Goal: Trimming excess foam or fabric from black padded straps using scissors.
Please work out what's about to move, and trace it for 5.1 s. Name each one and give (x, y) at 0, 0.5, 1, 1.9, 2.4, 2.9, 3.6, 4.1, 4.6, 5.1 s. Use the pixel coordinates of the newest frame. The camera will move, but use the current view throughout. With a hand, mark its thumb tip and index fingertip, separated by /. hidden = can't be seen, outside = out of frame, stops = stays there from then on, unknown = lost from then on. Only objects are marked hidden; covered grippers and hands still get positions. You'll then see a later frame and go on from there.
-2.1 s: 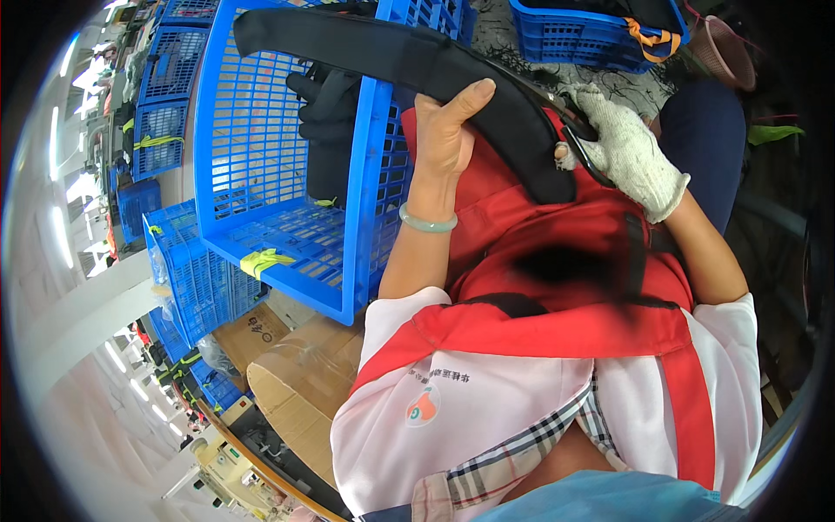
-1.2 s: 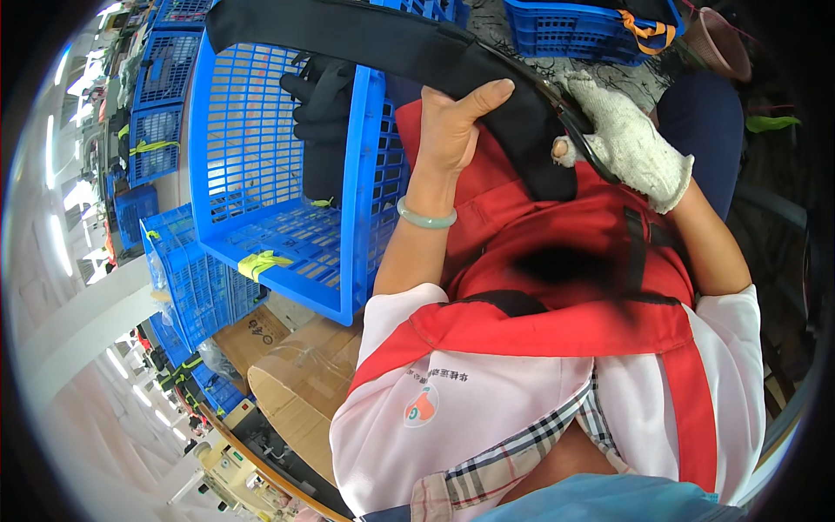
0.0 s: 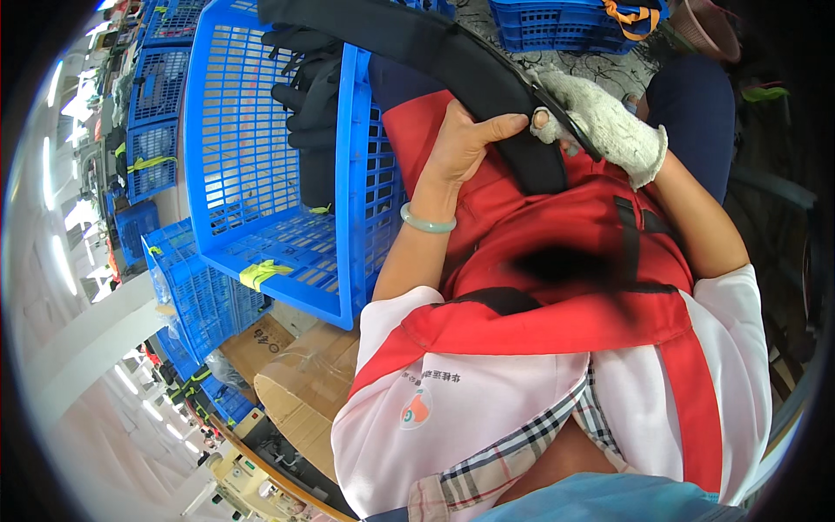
black-handled metal scissors: (539, 91) (560, 76) (541, 116) (546, 125) (544, 121) (536, 114) (533, 109) (526, 110) (527, 108) (559, 102)
black padded strap: (441, 50) (428, 67) (403, 72) (404, 76) (405, 74) (403, 76) (397, 73) (408, 72) (411, 72) (415, 74)
left hand: (522, 122)/(520, 96) (501, 114)/(494, 88) (477, 101)/(462, 76) (472, 99)/(456, 73) (475, 102)/(458, 74) (481, 105)/(465, 78) (469, 95)/(453, 70) (475, 99)/(463, 75) (474, 95)/(463, 73) (490, 107)/(473, 81)
right hand: (542, 107)/(531, 103) (554, 114)/(563, 90) (557, 180)/(560, 104) (560, 179)/(558, 104) (550, 174)/(552, 119) (540, 159)/(546, 116) (531, 149)/(545, 107) (529, 157)/(538, 97) (522, 148)/(533, 119) (555, 140)/(564, 120)

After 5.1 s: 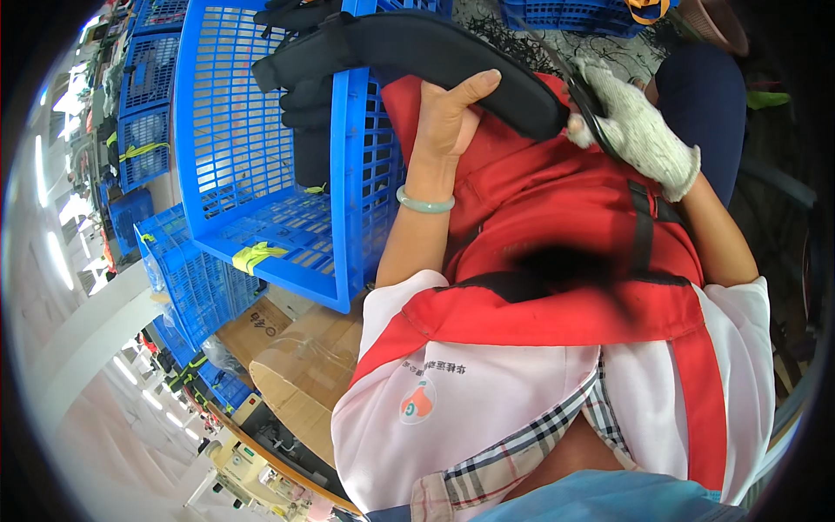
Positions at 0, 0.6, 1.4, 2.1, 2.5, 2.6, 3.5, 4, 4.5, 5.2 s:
black-handled metal scissors: (571, 78) (561, 106) (595, 50) outside (594, 24) (589, 34) outside outside (501, 1) (522, 22)
black padded strap: (417, 44) (413, 47) (583, 120) (679, 101) (664, 94) outside hidden hidden hidden hidden
left hand: (498, 80)/(480, 52) (490, 83)/(470, 47) (569, 192)/(564, 183) (629, 104)/(645, 67) (624, 100)/(647, 61) outside unknown
right hand: (568, 117)/(575, 98) (580, 127)/(573, 113) (606, 49)/(597, 72) (603, 21)/(592, 21) (598, 44)/(579, 47) (587, 38)/(574, 45) outside outside (511, 14)/(517, 15) (529, 36)/(529, 29)

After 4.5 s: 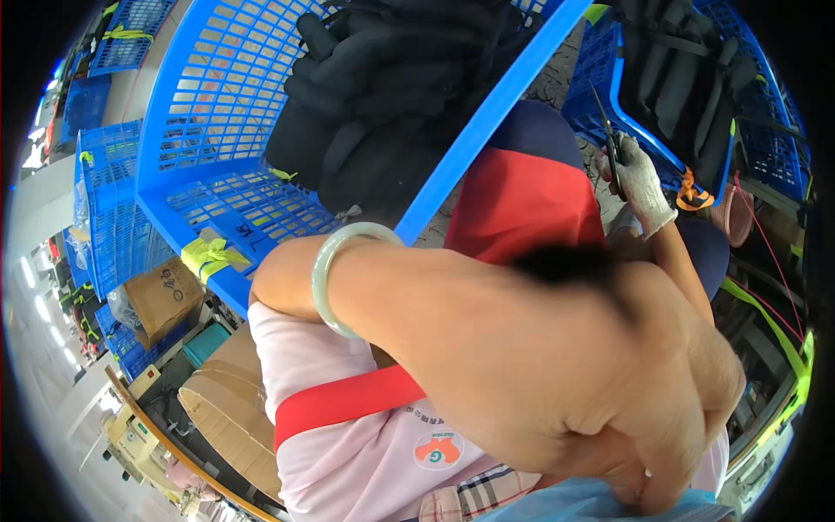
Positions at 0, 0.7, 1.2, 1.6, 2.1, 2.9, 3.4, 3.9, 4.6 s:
black-handled metal scissors: (611, 137) (602, 151) (625, 131) (659, 171) (651, 231) (648, 257) (617, 264) (613, 254) (607, 249)
black padded strap: hidden hidden outside (529, 202) (544, 198) (568, 156) (558, 135) (556, 137) (558, 147)
left hand: (675, 390)/(684, 390) (492, 51)/(468, 26) outside (591, 209)/(606, 193) (574, 286)/(577, 286) (598, 238)/(598, 203) (596, 243)/(599, 202) (596, 245)/(601, 206) (589, 209)/(592, 180)
right hand: (609, 155)/(612, 158) (599, 169)/(602, 160) (612, 150)/(615, 148) (660, 196)/(640, 210) (624, 274)/(634, 252) (630, 297)/(644, 260) (603, 311)/(619, 260) (600, 292)/(613, 258) (595, 278)/(609, 245)

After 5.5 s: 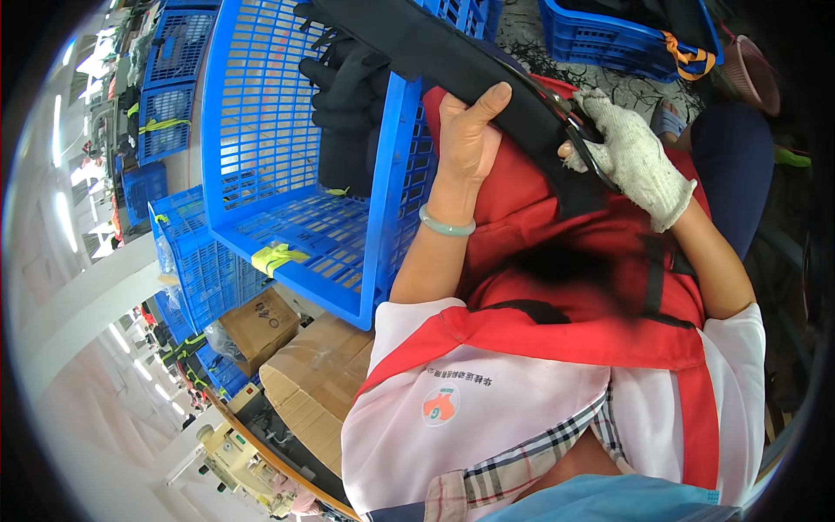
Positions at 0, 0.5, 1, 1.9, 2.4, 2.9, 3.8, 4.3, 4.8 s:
black-handled metal scissors: (565, 119) (565, 118) (562, 120) (554, 111) (605, 125) (627, 77) (582, 136) (577, 125) (573, 129)
black padded strap: (437, 55) (447, 64) (456, 72) (461, 75) (480, 98) (512, 109) (502, 113) (478, 98) (481, 110)
left hand: (505, 89)/(500, 67) (495, 87)/(486, 64) (498, 91)/(486, 68) (509, 99)/(491, 69) (428, 75)/(413, 49) (488, 94)/(475, 74) (505, 112)/(499, 83) (494, 114)/(484, 96) (493, 120)/(486, 99)
right hand: (566, 146)/(575, 114) (560, 151)/(575, 111) (558, 150)/(570, 113) (549, 140)/(555, 118) (626, 161)/(604, 103) (637, 94)/(628, 78) (582, 159)/(583, 139) (571, 161)/(579, 115) (569, 164)/(573, 112)

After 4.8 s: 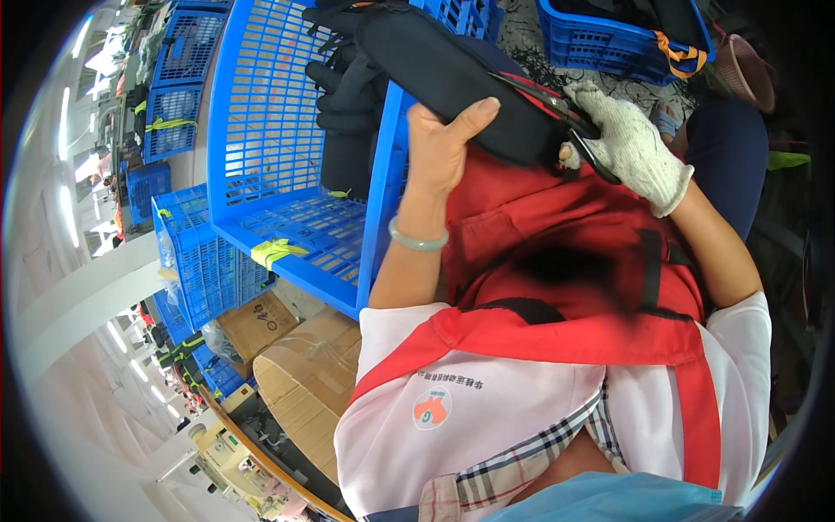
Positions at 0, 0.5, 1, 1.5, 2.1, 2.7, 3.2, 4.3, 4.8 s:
black-handled metal scissors: (566, 116) (554, 120) (555, 122) (540, 107) (546, 99) (530, 95) (544, 87) (604, 60) (612, 67)
black padded strap: (476, 94) (489, 116) (496, 125) (493, 122) (502, 115) (495, 124) (515, 130) (547, 122) (548, 130)
left hand: (488, 103)/(481, 84) (482, 109)/(475, 84) (478, 118)/(471, 93) (465, 95)/(456, 73) (467, 78)/(457, 57) (452, 73)/(444, 55) (482, 75)/(475, 55) (537, 51)/(531, 34) (542, 58)/(534, 37)
right hand: (563, 149)/(566, 101) (550, 158)/(552, 106) (551, 162)/(550, 111) (544, 160)/(545, 100) (548, 151)/(549, 100) (536, 162)/(536, 86) (546, 151)/(539, 76) (606, 138)/(621, 50) (619, 138)/(627, 54)

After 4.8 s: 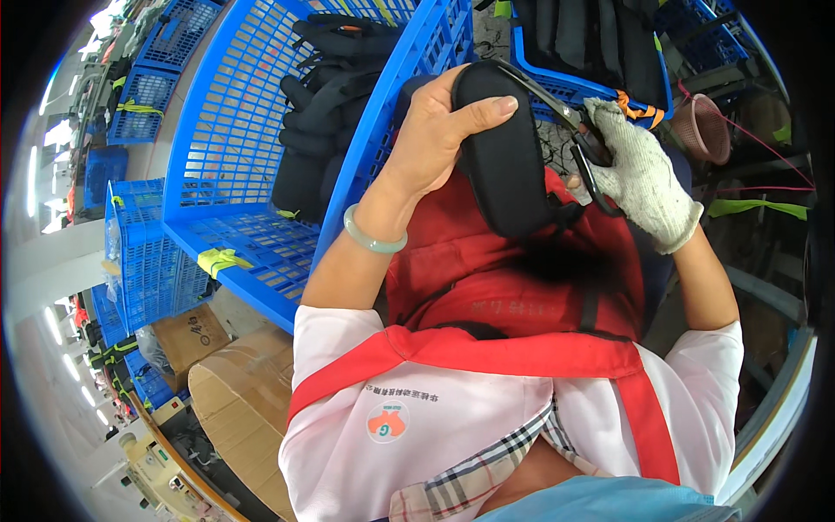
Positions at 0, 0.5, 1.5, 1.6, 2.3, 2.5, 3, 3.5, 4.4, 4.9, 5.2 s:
black-handled metal scissors: (571, 120) (581, 112) (616, 111) (620, 108) (639, 109) (653, 113) (573, 37) (664, 108) (534, 139) (536, 149) (533, 151)
black padded strap: (506, 170) (511, 172) (521, 181) (522, 182) (537, 186) (539, 188) (555, 165) outside (411, 62) (420, 68) (422, 71)
left hand: (512, 107)/(509, 87) (523, 112)/(521, 87) (541, 119)/(538, 100) (547, 121)/(547, 101) (573, 144)/(578, 116) (574, 148)/(578, 121) (581, 64)/(574, 57) (504, 50)/(515, 13) (475, 97)/(463, 78) (484, 108)/(475, 91) (492, 122)/(485, 102)
right hand: (568, 182)/(587, 110) (574, 166)/(603, 95) (624, 160)/(626, 93) (632, 160)/(631, 90) (650, 190)/(644, 94) (655, 180)/(665, 121) (571, 99)/(564, 44) (609, 134)/(602, 119) (533, 196)/(552, 145) (529, 203)/(548, 156) (525, 195)/(544, 155)

